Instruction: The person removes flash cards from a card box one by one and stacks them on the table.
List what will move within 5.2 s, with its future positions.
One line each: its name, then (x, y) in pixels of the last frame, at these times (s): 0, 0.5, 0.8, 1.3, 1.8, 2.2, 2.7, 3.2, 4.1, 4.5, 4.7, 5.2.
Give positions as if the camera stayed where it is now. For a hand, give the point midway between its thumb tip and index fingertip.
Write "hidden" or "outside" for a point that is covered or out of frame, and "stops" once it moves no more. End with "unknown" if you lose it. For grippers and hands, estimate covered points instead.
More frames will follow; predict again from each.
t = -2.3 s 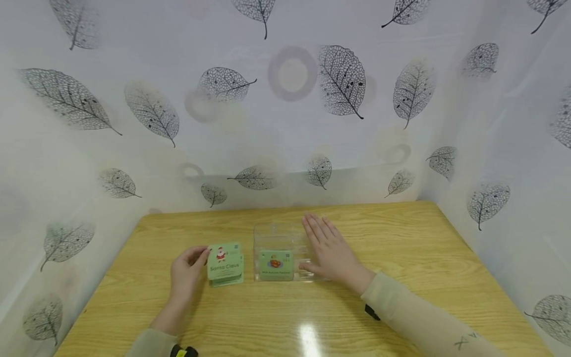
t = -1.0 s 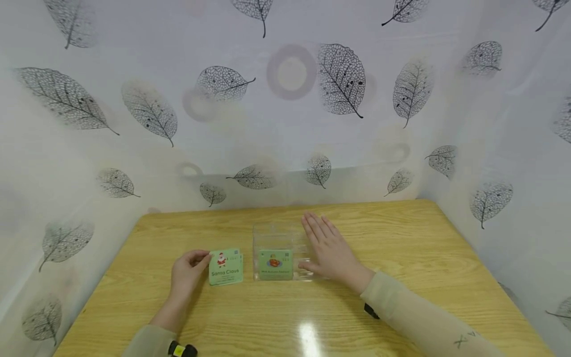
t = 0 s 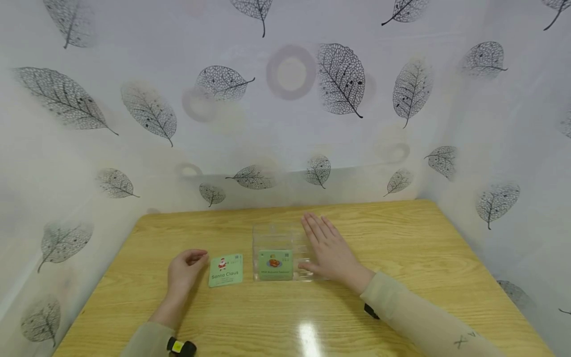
left hand: (204, 256) (204, 254) (204, 253) (207, 252) (213, 253) (216, 253) (224, 253) (231, 254) (245, 254) (249, 254) (251, 254) (256, 253)

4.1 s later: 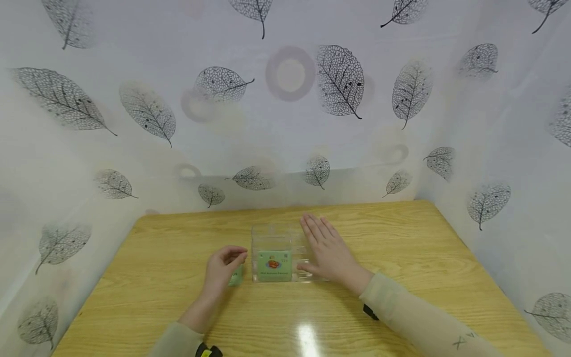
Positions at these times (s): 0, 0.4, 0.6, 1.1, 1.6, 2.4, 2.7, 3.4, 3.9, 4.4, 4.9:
left hand: (245, 254) (248, 254) (250, 254) (255, 253) (257, 254) (258, 256) (257, 255) (257, 254) (255, 253) stops

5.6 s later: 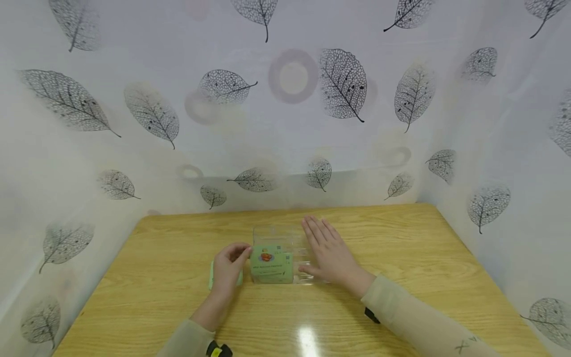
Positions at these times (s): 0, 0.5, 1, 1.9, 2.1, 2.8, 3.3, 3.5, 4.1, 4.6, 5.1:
green Mid-Autumn Festival flash card: (268, 261) (264, 260) (259, 259) (252, 260) (251, 260) (240, 261) (235, 262) (233, 262) (227, 265) (224, 266) (225, 269)
left hand: (251, 249) (246, 248) (242, 249) (235, 248) (234, 248) (223, 248) (217, 250) (215, 250) (209, 252) stops

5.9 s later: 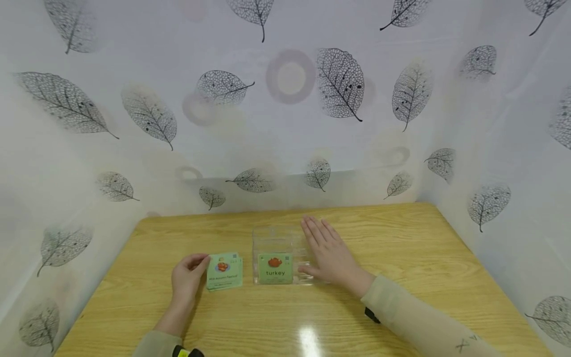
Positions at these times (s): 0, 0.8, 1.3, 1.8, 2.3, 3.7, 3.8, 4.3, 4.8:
left hand: (205, 259) (206, 259) (205, 258) (206, 256) (208, 256) (223, 256) (224, 256) (229, 256) (233, 257)

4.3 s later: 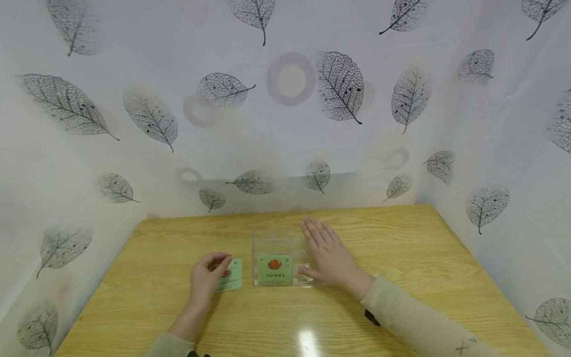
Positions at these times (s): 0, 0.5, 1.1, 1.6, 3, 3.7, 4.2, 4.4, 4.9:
left hand: (229, 258) (233, 259) (238, 259) (242, 260) (257, 258) stops

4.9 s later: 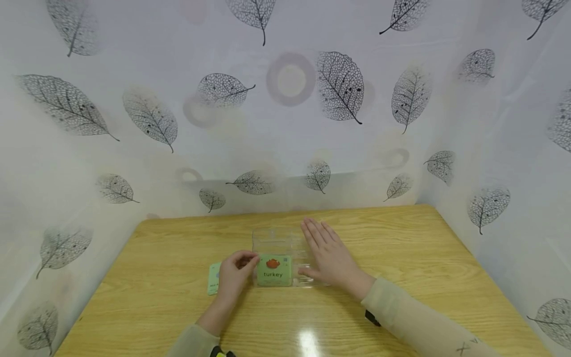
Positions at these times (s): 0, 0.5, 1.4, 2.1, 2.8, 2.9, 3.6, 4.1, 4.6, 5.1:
green turkey flash card: (273, 270) (272, 269) (271, 269) (271, 269) (269, 266) (269, 266) (267, 266) (264, 265) (263, 265) (258, 266)
left hand: (258, 258) (256, 256) (256, 255) (256, 255) (254, 253) (254, 252) (252, 252) (250, 251) (247, 251) (242, 252)

